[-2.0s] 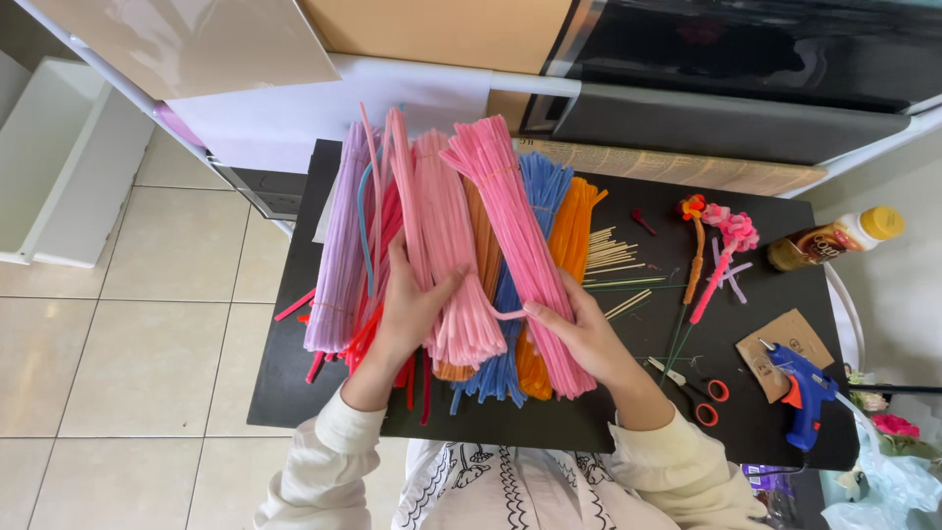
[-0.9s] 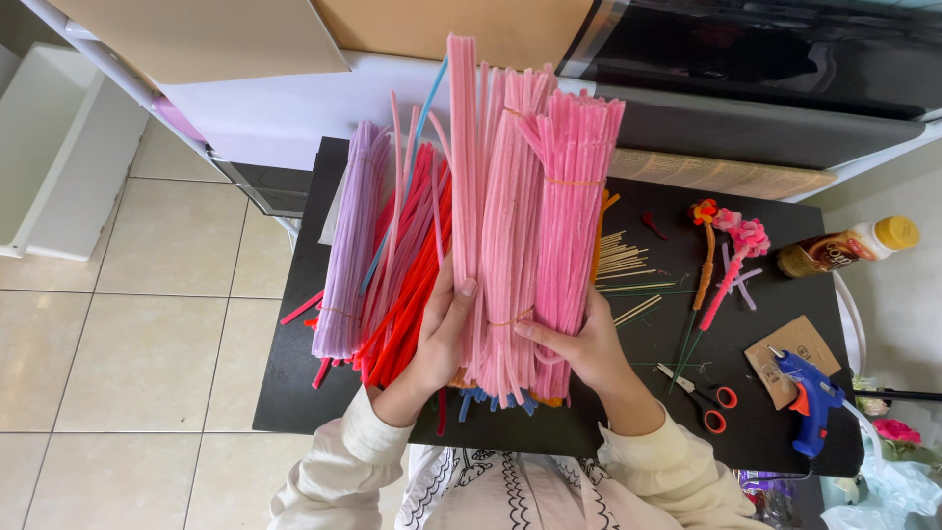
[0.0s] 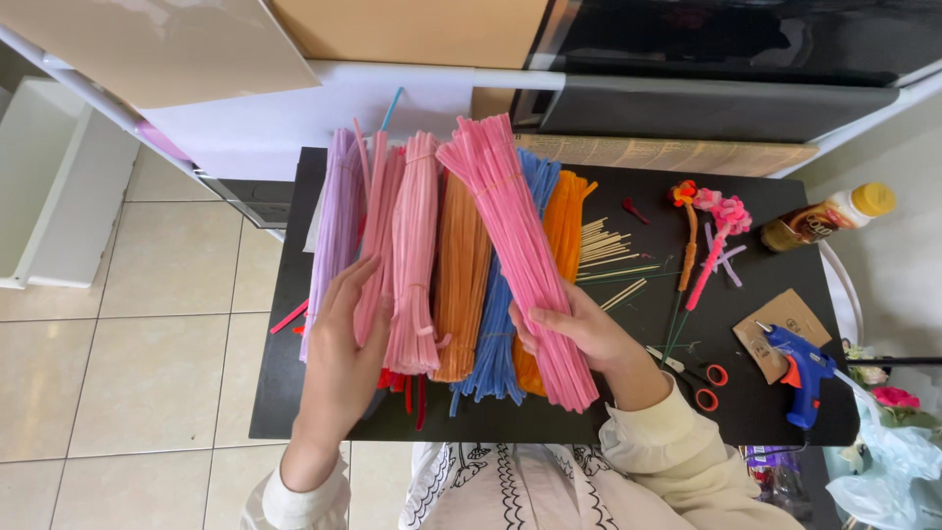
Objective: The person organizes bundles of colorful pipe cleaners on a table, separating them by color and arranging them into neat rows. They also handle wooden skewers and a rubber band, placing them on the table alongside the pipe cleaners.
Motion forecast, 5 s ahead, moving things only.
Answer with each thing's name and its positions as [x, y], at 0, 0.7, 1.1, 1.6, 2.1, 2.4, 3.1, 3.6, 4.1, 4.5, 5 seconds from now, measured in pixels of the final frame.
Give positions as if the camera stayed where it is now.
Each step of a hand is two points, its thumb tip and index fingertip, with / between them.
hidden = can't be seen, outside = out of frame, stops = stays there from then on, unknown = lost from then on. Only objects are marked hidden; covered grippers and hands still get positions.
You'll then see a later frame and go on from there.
bright pink pipe cleaner bundle: [523, 258] [292, 305] [309, 292] [297, 293] [288, 297] [267, 301] [262, 310] [205, 298] [490, 362] [533, 368] [535, 388]
light pink pipe cleaner bundle: [415, 253] [415, 253] [415, 253] [376, 250] [362, 244] stops
bright orange pipe cleaner bundle: [559, 265] [559, 265] [550, 281] [495, 265] [485, 266] [494, 264] stops
blue pipe cleaner bundle: [502, 294] [502, 294] [502, 294] [453, 265] stops
tan orange pipe cleaner bundle: [462, 265] [462, 265] [462, 265] [413, 259] [402, 250] stops
rubber band: [496, 180] [380, 197] [319, 206] [315, 216] [303, 220] [278, 219] [273, 227] [199, 213] [526, 310] [584, 316] [626, 308]
left hand: [388, 302]/[383, 259] [344, 321]/[332, 293] [347, 261]/[332, 259] [341, 273]/[327, 269] [328, 270]/[322, 263] [303, 268]/[300, 265] [285, 267]/[296, 271] [232, 260]/[236, 254] [529, 370]/[499, 333] [566, 364]/[542, 328] [567, 392]/[547, 353]
right hand: [525, 313]/[511, 303] [580, 293]/[587, 277] [544, 283]/[547, 283] [501, 273]/[508, 240] [488, 274]/[499, 264] [512, 269]/[516, 255] [537, 291]/[531, 277] [588, 304]/[580, 286] [613, 344]/[614, 330] [603, 328]/[604, 325] [652, 286]/[646, 288]

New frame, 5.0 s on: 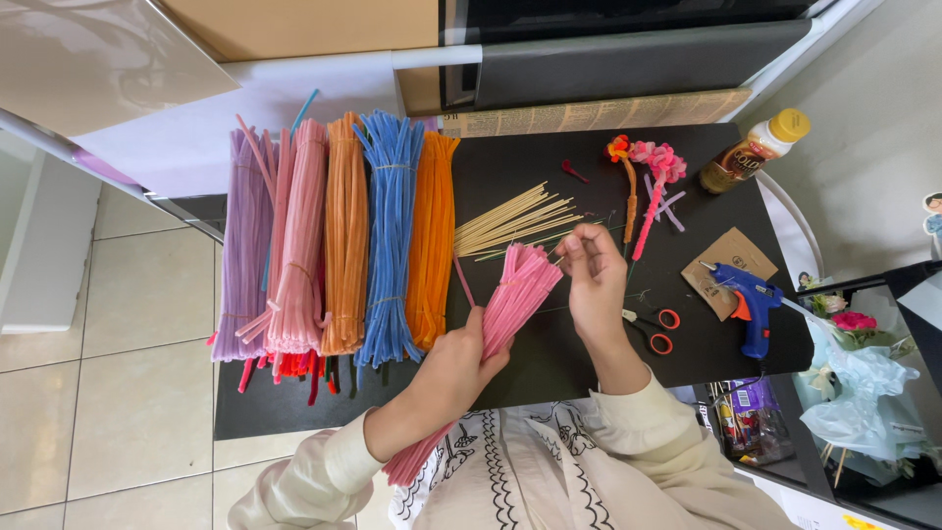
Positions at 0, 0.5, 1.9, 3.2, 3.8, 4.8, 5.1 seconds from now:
bright pink pipe cleaner bundle: [478, 353] [470, 370] [485, 413] [499, 426] [501, 413] [316, 282] [425, 280]
rubber band: [553, 262] [561, 253] hidden hidden hidden [741, 203] [741, 203]
pair of wooden skewers: [541, 258] [541, 258] [541, 258] [541, 258] [541, 258] [541, 258] [575, 272]
left hand: [507, 352]/[488, 319] [501, 377]/[495, 354] [493, 442]/[502, 421] [512, 456]/[518, 399] [508, 451]/[513, 399] [371, 317]/[377, 277] [411, 220]/[441, 212]
right hand: [575, 237]/[569, 240] [599, 227]/[592, 228] [643, 243]/[636, 241] [611, 371]/[607, 378] [844, 208]/[835, 183] [702, 281]/[688, 265] [553, 318]/[537, 294]

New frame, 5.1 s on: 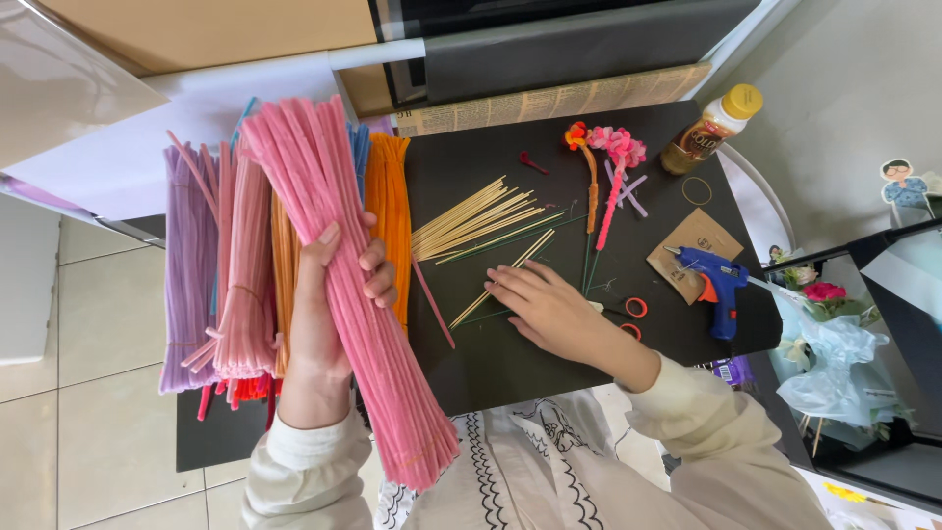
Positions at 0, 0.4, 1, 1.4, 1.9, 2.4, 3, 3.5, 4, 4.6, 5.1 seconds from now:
bright pink pipe cleaner bundle: [353, 294] [345, 279] [355, 279] [354, 275] [355, 284] [334, 316] [343, 326] stops
pair of wooden skewers: [503, 277] [497, 264] [475, 227] hidden hidden hidden hidden hidden hidden hidden hidden
green floral wires: [499, 238] [502, 232] [515, 212] [511, 192] [521, 189] stops
bunch of short lilac pipe cleaner pieces: [626, 191] [626, 191] [626, 191] [626, 191] [626, 191] [626, 191] [632, 184] [623, 169] [659, 186] [680, 187] [667, 190]
left hand: [329, 233]/[367, 220] [321, 224]/[360, 213] [337, 236]/[373, 223] [342, 238]/[375, 222] [342, 247]/[375, 230] [324, 291]/[359, 277] [332, 298]/[363, 283] [339, 296]/[367, 284] stops
right hand: [511, 315]/[492, 291] [501, 277]/[484, 261] [461, 243]/[462, 244] [455, 237]/[453, 240] [430, 329]/[429, 306] [711, 228]/[687, 201] [622, 204]/[634, 165] [627, 177]/[630, 180] [673, 202]/[682, 200] [706, 193]/[701, 191] [684, 183]/[681, 187]

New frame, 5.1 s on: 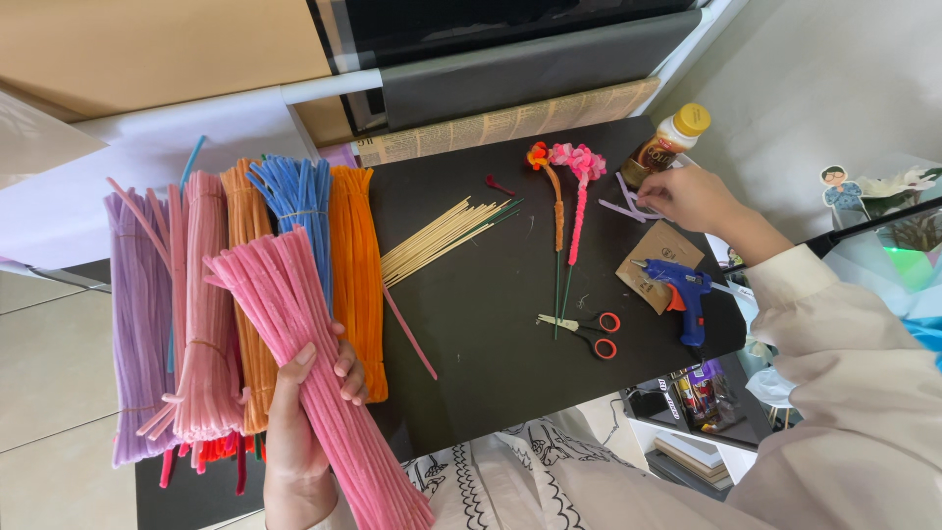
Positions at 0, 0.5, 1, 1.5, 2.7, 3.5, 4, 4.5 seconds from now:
bright pink pipe cleaner bundle: [321, 378] [323, 378] [216, 313] [264, 290] stops
bunch of short lilac pipe cleaner pieces: [630, 206] [608, 204] [621, 209] stops
short lilac pipe cleaner piece: hidden hidden hidden [647, 206] [533, 350] [493, 324] [480, 319] [478, 320]
left hand: [309, 351]/[340, 334] [310, 345]/[340, 330] [231, 232]/[243, 250] [309, 259]/[234, 218] [521, 401]/[524, 357] [498, 330]/[496, 318] [488, 323]/[484, 316] [492, 327]/[484, 318]
right hand: [645, 199]/[642, 203] [616, 210]/[610, 211] [590, 229]/[576, 218] [681, 216]/[666, 215] [567, 330]/[562, 327] [518, 336]/[511, 336] [506, 330]/[508, 318] [500, 331]/[496, 324]

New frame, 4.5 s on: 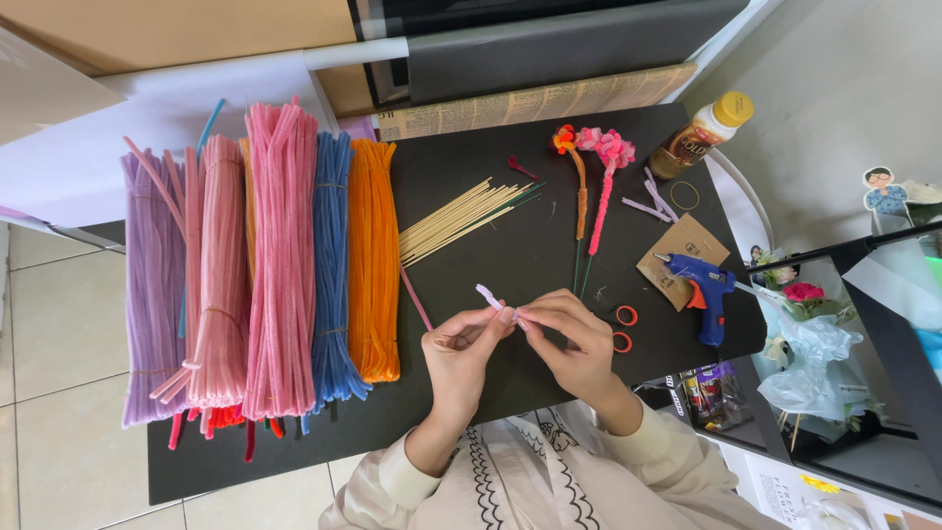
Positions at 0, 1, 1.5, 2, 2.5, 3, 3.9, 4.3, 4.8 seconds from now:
light pink pipe cleaner bundle: [221, 272] [221, 272] [221, 272] [221, 272] [221, 272] [221, 272] [221, 272] [213, 276] [194, 279]
bunch of short lilac pipe cleaner pieces: [652, 200] [652, 200] [652, 200] [652, 200] [651, 193] [649, 179] [351, 146] [414, 196] [414, 196]
short lilac pipe cleaner piece: [499, 306] [501, 308] [512, 312] [683, 193] [651, 190] hidden hidden hidden hidden
left hand: [511, 314]/[504, 305] [513, 317]/[507, 307] [517, 323]/[515, 312] [493, 338]/[497, 331] [501, 342]/[506, 336] [489, 354]/[497, 349] [133, 414]/[125, 391] [165, 411]/[164, 364] [133, 407]/[143, 365]
right hand: [521, 320]/[518, 313] [519, 318]/[517, 310] [539, 322]/[536, 316] [699, 204]/[699, 202] [657, 206]/[668, 207] [667, 191]/[672, 190] [326, 194]/[321, 185] [260, 348]/[241, 348] [256, 325]/[250, 329]

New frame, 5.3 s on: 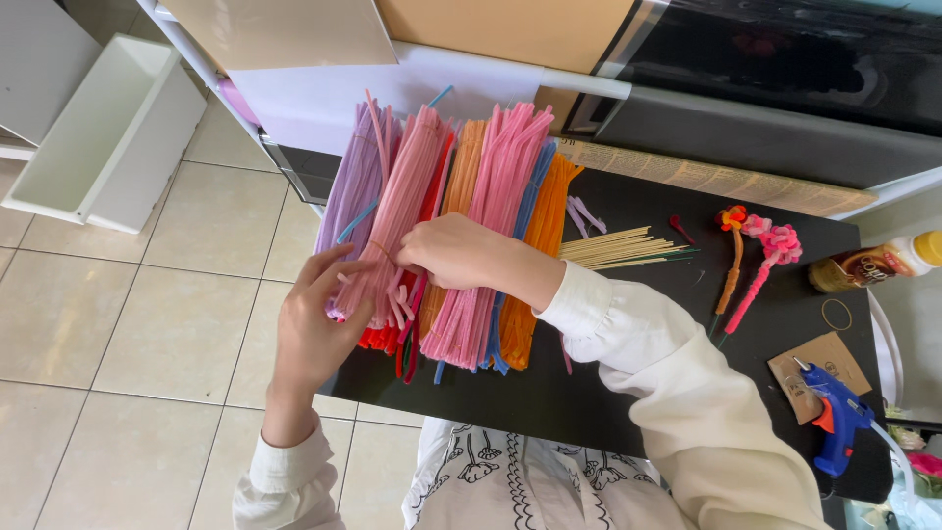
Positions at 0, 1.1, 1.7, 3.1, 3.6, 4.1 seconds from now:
lavender pipe cleaner bundle: [352, 196] [359, 215] [383, 216] [434, 214] stops
single hot pink pipe cleaner: hidden [715, 204] [684, 270] [661, 317] [587, 320] [590, 326]
left hand: [368, 297]/[372, 267] [343, 264]/[349, 224] [387, 275]/[395, 225] [643, 362]/[652, 288] [632, 317]/[655, 312] [656, 374]/[668, 354]
right hand: [437, 269]/[432, 272] [726, 164]/[734, 139] [682, 245]/[682, 225] [768, 277]/[773, 270] [679, 329]/[680, 320] [716, 354]/[707, 348]

